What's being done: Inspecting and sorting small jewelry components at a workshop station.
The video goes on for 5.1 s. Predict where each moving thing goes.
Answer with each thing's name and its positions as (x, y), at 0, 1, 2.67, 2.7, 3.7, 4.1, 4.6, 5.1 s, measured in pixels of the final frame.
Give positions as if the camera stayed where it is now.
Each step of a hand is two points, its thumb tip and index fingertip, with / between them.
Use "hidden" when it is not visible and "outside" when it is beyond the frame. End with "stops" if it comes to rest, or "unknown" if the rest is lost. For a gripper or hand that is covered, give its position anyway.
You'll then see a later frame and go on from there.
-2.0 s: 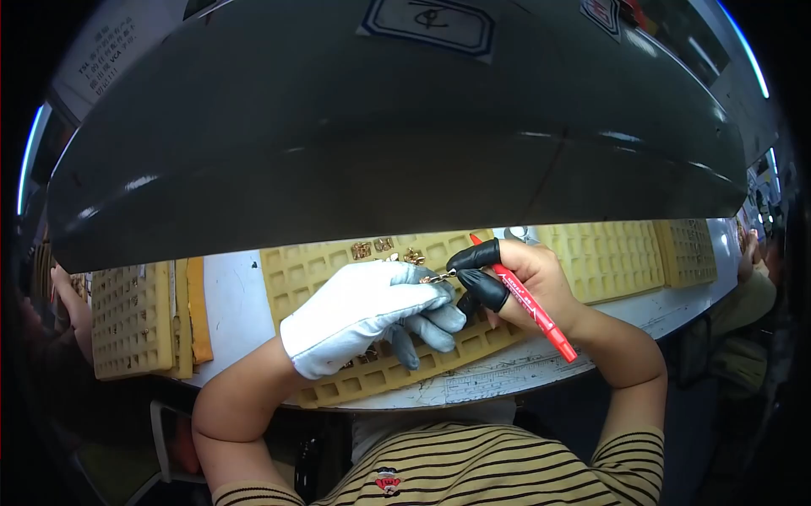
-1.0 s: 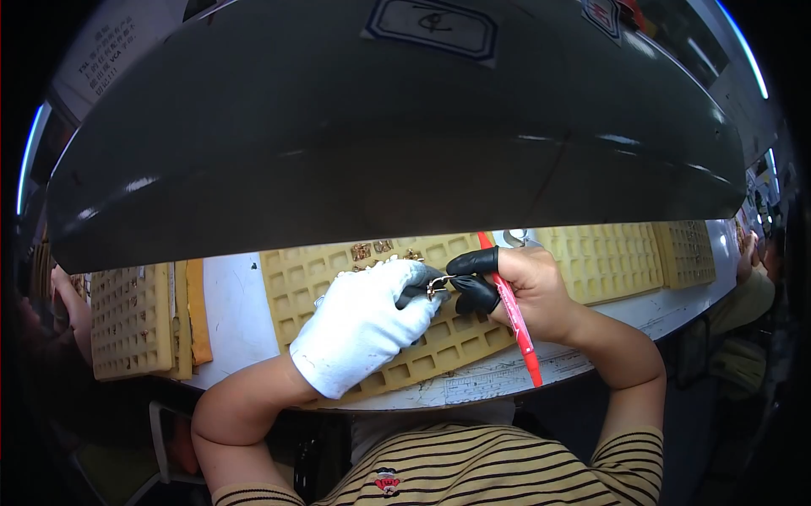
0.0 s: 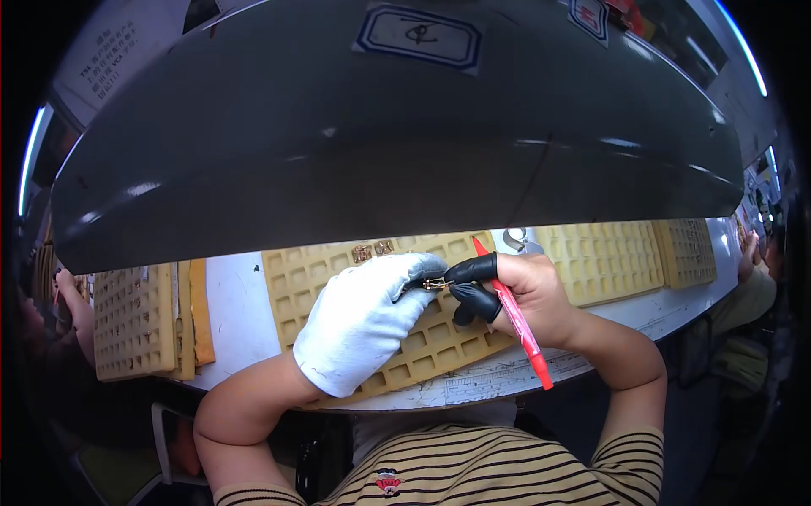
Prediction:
red marker pen: (514, 314) (525, 290) (492, 309) (492, 309) (521, 299) (520, 299) (521, 306) (528, 292)
right hand: (473, 304)/(451, 280) (467, 287)/(454, 283) (483, 298)/(490, 299) (483, 298)/(490, 298) (465, 303)/(445, 300) (463, 303)/(444, 302) (456, 300)/(451, 303) (464, 294)/(451, 303)

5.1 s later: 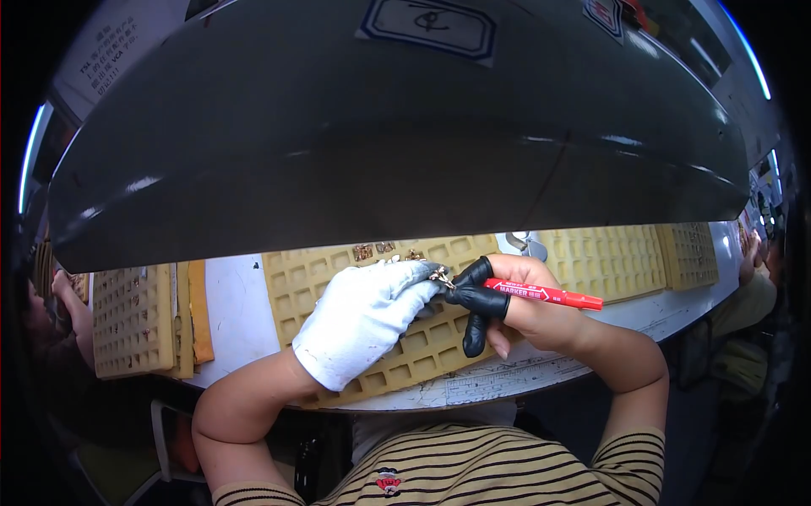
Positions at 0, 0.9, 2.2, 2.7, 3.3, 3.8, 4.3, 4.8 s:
red marker pen: (532, 292) (490, 313) (496, 317) (505, 318) (492, 329) (511, 314) (518, 307) (510, 306)
left hand: (430, 291)/(432, 269) (426, 289)/(431, 263) (446, 292)/(444, 293) (438, 283)/(448, 287) (455, 297)/(463, 303) (444, 280)/(443, 270) (437, 271)/(446, 273) (439, 273)/(440, 263)
right hand: (468, 294)/(454, 302) (489, 303)/(507, 317) (485, 303)/(474, 289) (481, 299)/(463, 275) (482, 320)/(495, 320) (486, 309)/(492, 291) (489, 291)/(484, 272) (485, 302)/(485, 285)

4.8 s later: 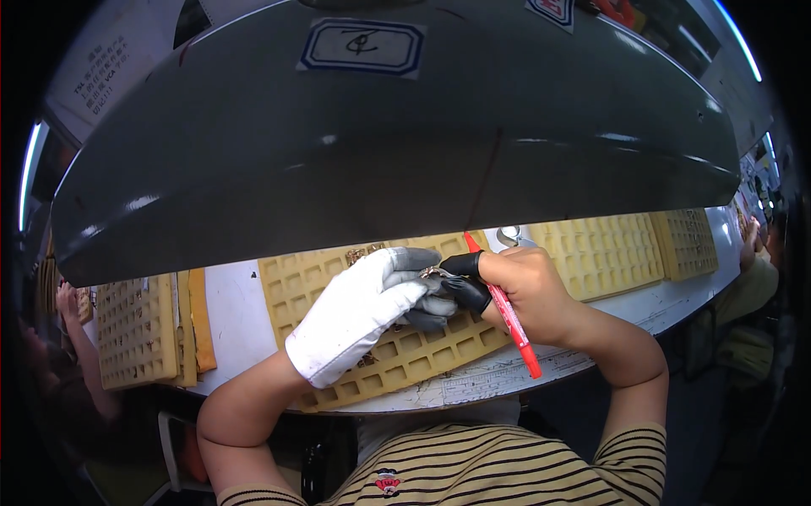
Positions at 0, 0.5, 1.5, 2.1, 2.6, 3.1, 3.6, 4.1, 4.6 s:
red marker pen: (503, 305) (521, 292) (503, 308) (509, 304) (504, 317) (499, 321) (499, 322) (579, 213) (538, 186)
small gold jewelry piece: (435, 272) (435, 275) (439, 291) (434, 285) (433, 288) (433, 290) (432, 299) hidden hidden
left hand: (428, 275)/(431, 265) (428, 287)/(423, 254) (431, 301)/(439, 300) (434, 287)/(449, 308) (431, 286)/(444, 304) (427, 285)/(442, 282) (427, 295)/(440, 282) (425, 293)/(434, 281) (359, 225)/(373, 207)
right hand: (478, 301)/(477, 285) (466, 285)/(451, 271) (469, 297)/(453, 287) (472, 297)/(449, 279) (472, 312)/(475, 299) (477, 309)/(452, 281) (470, 313)/(468, 297) (556, 175)/(556, 156) (544, 171)/(544, 155)

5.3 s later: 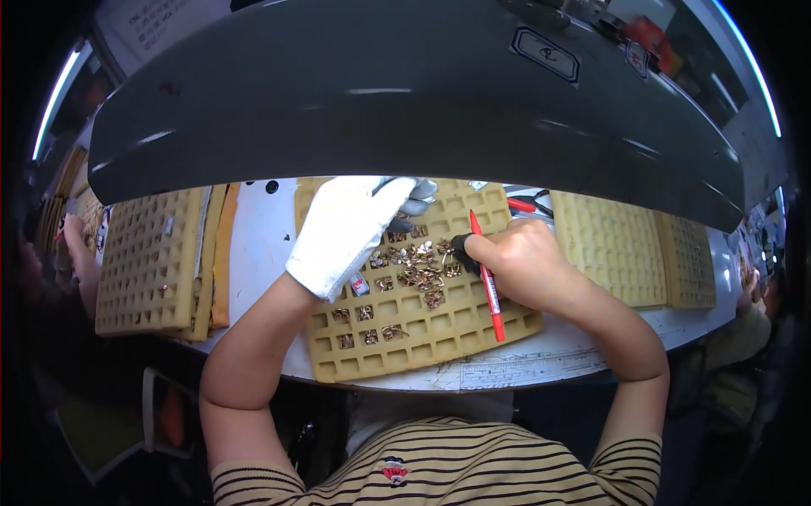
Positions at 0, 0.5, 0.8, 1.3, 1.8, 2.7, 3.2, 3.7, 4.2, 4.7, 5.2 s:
red marker pen: (488, 276) (515, 316) (515, 315) (529, 313) (516, 313) (535, 295) (516, 318) (534, 295) (536, 300) (535, 307) (527, 312)
small gold jewelry piece: (446, 253) (487, 265) (493, 260) (496, 261) (497, 260) (494, 259) (487, 259) (489, 266) (488, 261) (485, 267) (487, 259)
left hand: (406, 191)/(412, 176) (470, 287)/(465, 284) (472, 280)/(477, 280) (479, 283)/(480, 281) (480, 277)/(475, 289) (472, 267)/(473, 272) (481, 283)/(485, 276) (489, 276)/(496, 285) (487, 276)/(494, 287) (458, 284)/(475, 249) (466, 280)/(467, 257)
right hand: (487, 264)/(486, 256) (508, 297)/(520, 300) (511, 294)/(525, 296) (516, 293)/(514, 278) (516, 291)/(527, 301) (494, 282)/(490, 257) (507, 300)/(496, 273) (509, 285)/(493, 255) (503, 288)/(480, 253) (502, 297)/(513, 288) (519, 305)/(529, 311)

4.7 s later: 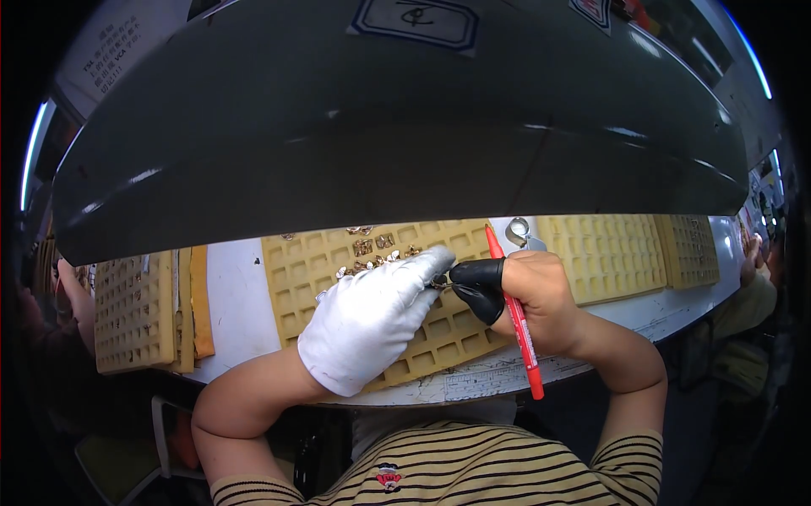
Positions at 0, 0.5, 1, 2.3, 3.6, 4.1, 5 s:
red marker pen: (516, 311) (506, 319) (506, 321) (527, 300) (496, 308) (517, 306) (519, 304)
left hand: (428, 295)/(441, 256) (435, 291)/(438, 264) (431, 291)/(433, 264) (434, 292)/(434, 272) (441, 299)/(443, 279) (440, 282)/(446, 284) (430, 288)/(434, 279)
right hand: (479, 303)/(488, 294) (498, 311)/(508, 318) (498, 311)/(511, 317) (483, 298)/(451, 269) (477, 301)/(494, 291) (480, 300)/(465, 283) (483, 298)/(488, 293)

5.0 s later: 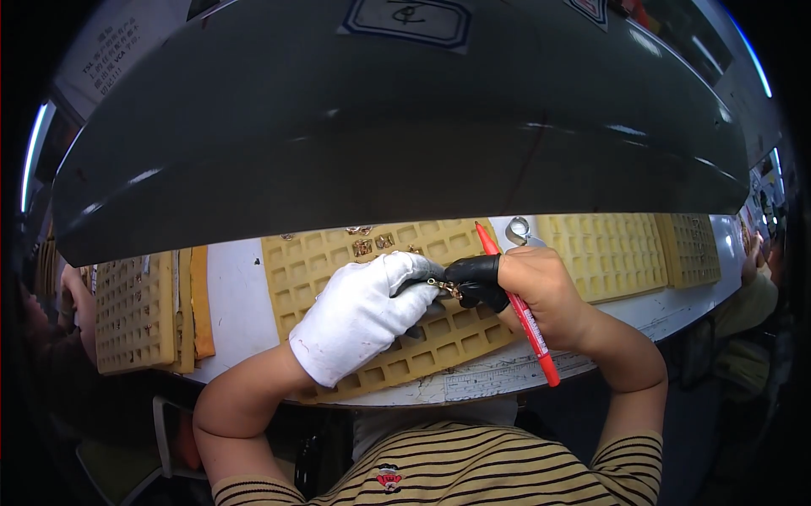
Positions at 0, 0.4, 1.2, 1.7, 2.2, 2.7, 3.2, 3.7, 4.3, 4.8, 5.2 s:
red marker pen: (518, 304) (521, 301) (491, 321) (503, 319) (501, 318) (504, 317) (501, 315) (498, 316) (506, 309) stops
small gold jewelry piece: (445, 287) (451, 285) (451, 297) (456, 287) (457, 296) (458, 299) (457, 300) (451, 285) (439, 283) stops
left hand: (429, 288)/(433, 279) (427, 293)/(432, 282) (437, 289)/(450, 293) (438, 294)/(452, 290) (437, 286)/(456, 296) (442, 293)/(455, 305) (446, 290)/(455, 310) (434, 287)/(449, 283) (449, 300)/(439, 290) (443, 296)/(433, 275) (443, 296)/(433, 271)
right hand: (482, 298)/(488, 293) (476, 304)/(462, 276) (482, 305)/(461, 283) (480, 298)/(492, 297) (486, 301)/(462, 277) (482, 300)/(483, 299) (487, 305)/(468, 290) (479, 293)/(491, 294) (490, 299)/(467, 264) (493, 291)/(471, 264) (499, 289)/(471, 267)

